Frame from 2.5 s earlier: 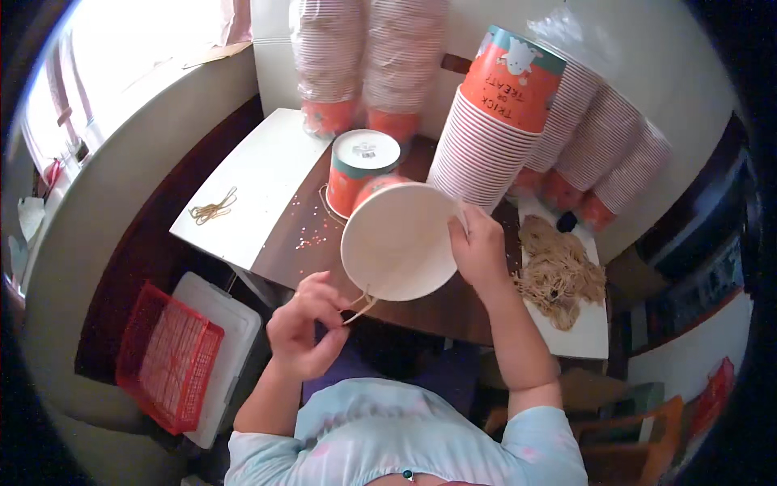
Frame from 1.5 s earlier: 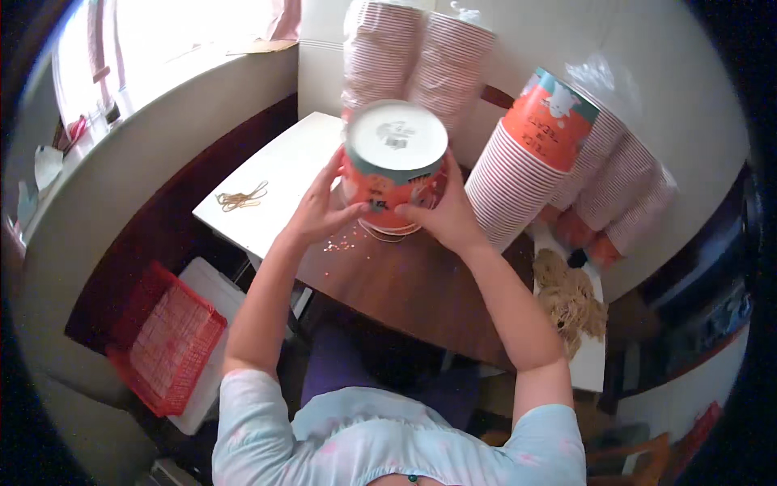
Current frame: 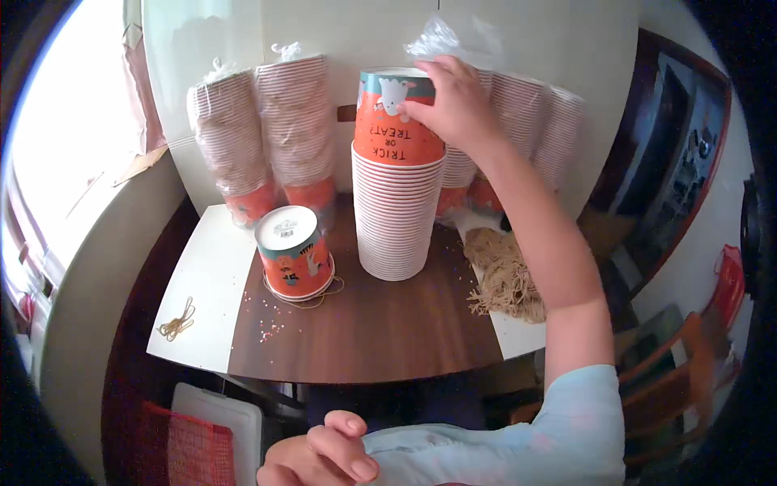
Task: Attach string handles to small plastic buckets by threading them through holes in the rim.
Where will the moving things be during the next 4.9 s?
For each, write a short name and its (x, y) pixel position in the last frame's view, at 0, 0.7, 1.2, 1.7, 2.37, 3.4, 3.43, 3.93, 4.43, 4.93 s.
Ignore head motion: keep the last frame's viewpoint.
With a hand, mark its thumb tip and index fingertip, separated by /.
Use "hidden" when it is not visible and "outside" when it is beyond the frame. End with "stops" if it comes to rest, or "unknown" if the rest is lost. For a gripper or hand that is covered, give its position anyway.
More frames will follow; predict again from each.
orange Halloween bucket: (399, 117) (399, 52) (445, 221) (394, 324) (367, 322) (380, 323) stops
tan twine string: hidden hidden hidden hidden hidden (514, 209) (515, 204) (456, 238) (402, 291) (404, 311)
left hand: outside outside (375, 420)/(367, 394) (341, 310)/(344, 288) (318, 315)/(320, 296) (343, 392)/(344, 382) (341, 388)/(342, 379) (369, 272)/(376, 268) (387, 289)/(393, 303) (396, 316)/(394, 316)
right hand: (405, 102)/(420, 69) (424, 30)/(429, 12) (515, 242)/(500, 231) (446, 316)/(432, 311) (506, 279)/(507, 276) (509, 188)/(506, 192) (511, 179)/(507, 183) (453, 223)/(451, 224) (418, 293)/(417, 284) (412, 313)/(409, 305)

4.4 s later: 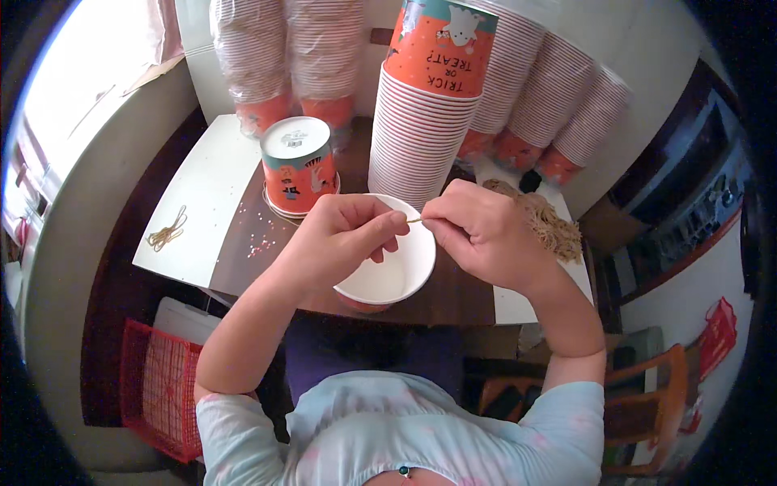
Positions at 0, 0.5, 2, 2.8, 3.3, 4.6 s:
orange Halloween bucket: (384, 259) (384, 259) (376, 252) (385, 253) (385, 252) (395, 237)
tan twine string: (415, 220) (413, 243) (435, 293) (423, 300) (422, 299) (340, 244)
left hand: (400, 214)/(402, 232) (402, 247)/(400, 247) (326, 216)/(328, 208) (321, 229)/(330, 225) (325, 230)/(332, 224) (325, 244)/(333, 250)
right hand: (433, 225)/(434, 215) (421, 248)/(420, 238) (402, 214)/(407, 209) (353, 221)/(358, 221) (348, 226)/(353, 226) (362, 232)/(362, 225)

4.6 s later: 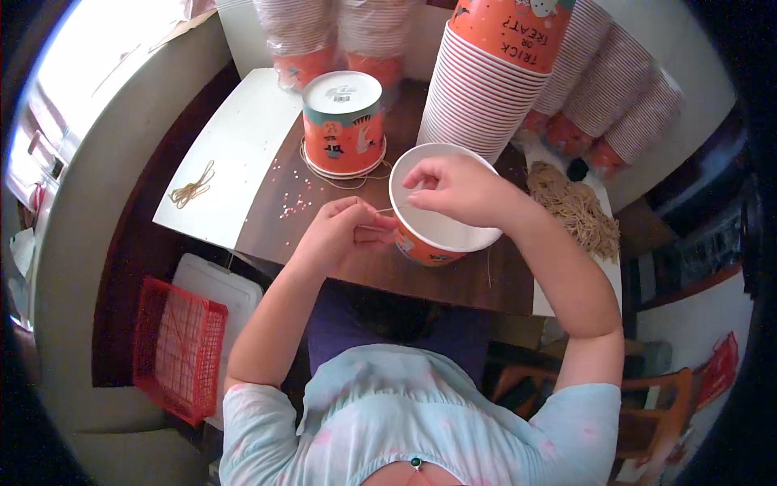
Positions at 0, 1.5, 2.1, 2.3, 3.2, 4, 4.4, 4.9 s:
orange Halloween bucket: (444, 209) (437, 202) (434, 200) (424, 199) (381, 190) (357, 190) stops
tan twine string: (386, 211) (401, 256) (401, 257) (396, 256) (384, 253) (380, 251) stops
left hand: (369, 209)/(377, 217) (397, 284)/(393, 279) (391, 266)/(400, 248) (386, 261)/(388, 248) (377, 253)/(378, 257) (376, 256)/(382, 261) (371, 248)/(374, 249) (370, 250)/(372, 248)
right hand: (414, 201)/(412, 193) (401, 274)/(405, 271) (405, 275)/(410, 269) (406, 268)/(412, 262) (395, 254)/(396, 244) (390, 248)/(380, 242) stops

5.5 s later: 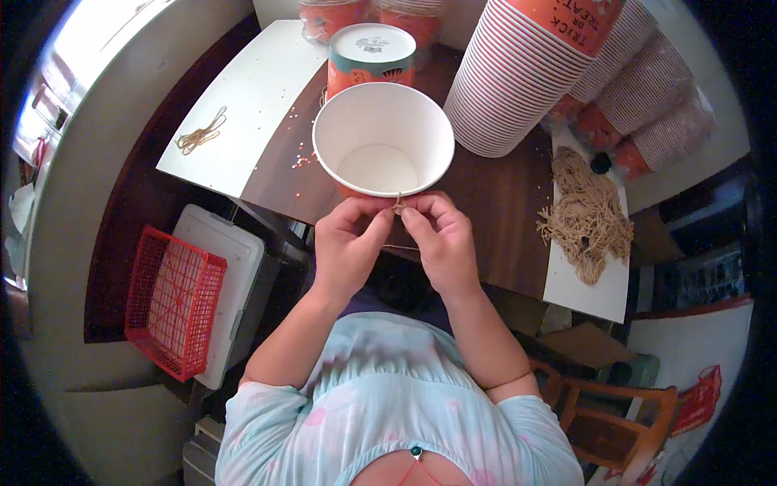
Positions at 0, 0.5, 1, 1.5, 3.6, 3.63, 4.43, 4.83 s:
tan twine string: (398, 210) (398, 210) (394, 217) (383, 219) (392, 228) (390, 228) (392, 233) (392, 233)
left hand: (389, 214)/(390, 211) (389, 220)/(391, 205) (378, 219)/(381, 212) (372, 214)/(375, 210) (387, 247)/(387, 245) (386, 247)/(386, 246) (385, 257)/(387, 262) (388, 263)/(389, 268)
right hand: (405, 208)/(402, 210) (402, 210)/(399, 211) (409, 202)/(393, 205) (401, 210)/(395, 203) (394, 217)/(394, 203) (395, 216)/(394, 202) (402, 203)/(398, 193) (401, 197)/(399, 187)

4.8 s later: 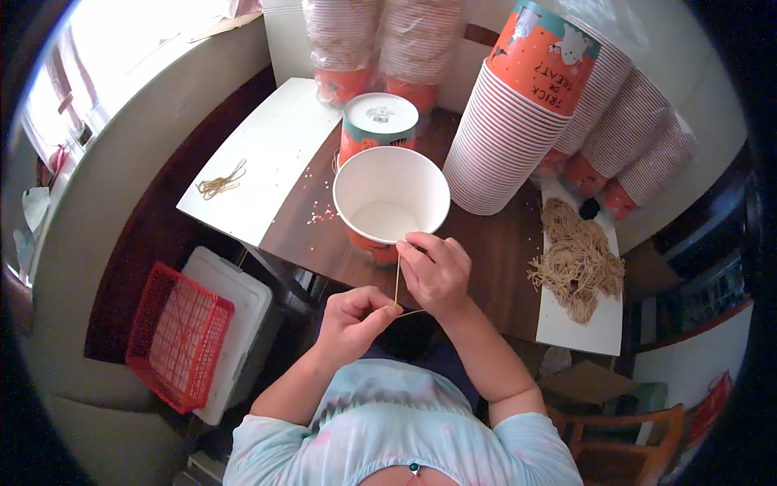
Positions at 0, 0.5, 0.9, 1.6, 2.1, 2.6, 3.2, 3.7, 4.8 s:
orange Halloween bucket: (391, 203) (401, 206) (446, 228) (465, 237) (465, 238) (465, 238) (465, 238) (465, 238) (453, 243)
tan twine string: (397, 284) (408, 284) (430, 317) (443, 316) (502, 297) (442, 315) (438, 333) (493, 287) (489, 287)
left hand: (393, 309)/(394, 314) (401, 315)/(406, 315) (368, 364)/(380, 351) (375, 351)/(380, 358) (425, 318)/(434, 334) (413, 322)/(419, 337) (425, 333)/(422, 342) (425, 315)/(428, 326) (413, 206)/(408, 201)
right hand: (404, 253)/(403, 244) (420, 255)/(418, 246) (489, 270)/(490, 265) (521, 287)/(520, 268) (434, 331)/(434, 311) (462, 306)/(465, 302) (429, 346)/(426, 305) (439, 322)/(443, 314) (495, 221)/(498, 220)

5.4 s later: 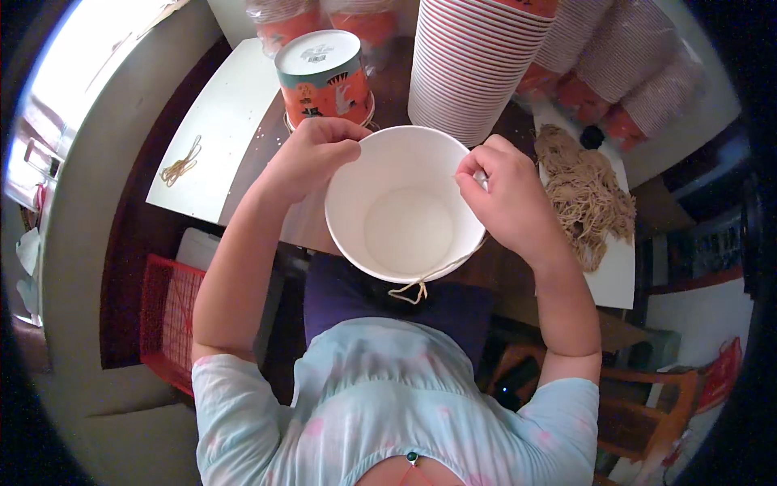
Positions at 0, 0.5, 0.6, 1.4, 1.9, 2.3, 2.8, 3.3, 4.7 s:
orange Halloween bucket: (408, 204) (409, 217) (407, 218) (406, 228) (406, 228) (408, 226) (407, 222) (408, 220) (424, 214)
tan twine string: (447, 266) (453, 280) (451, 281) (458, 287) (458, 287) (462, 285) (460, 279) (465, 272) (457, 168)
left hand: (356, 151)/(372, 145) (355, 167)/(383, 145) (359, 167)/(385, 146) (375, 160)/(379, 162) (380, 159)/(375, 165) (379, 171)/(371, 164) (378, 164)/(369, 156) (378, 171)/(366, 150) (356, 173)/(359, 177)
right hand: (464, 174)/(469, 173) (467, 178)/(471, 174) (464, 178)/(468, 175) (458, 184)/(464, 180) (459, 181)/(466, 180) (456, 181)/(464, 177) (454, 181)/(461, 177) (455, 179)/(461, 175) (432, 174)/(438, 169)

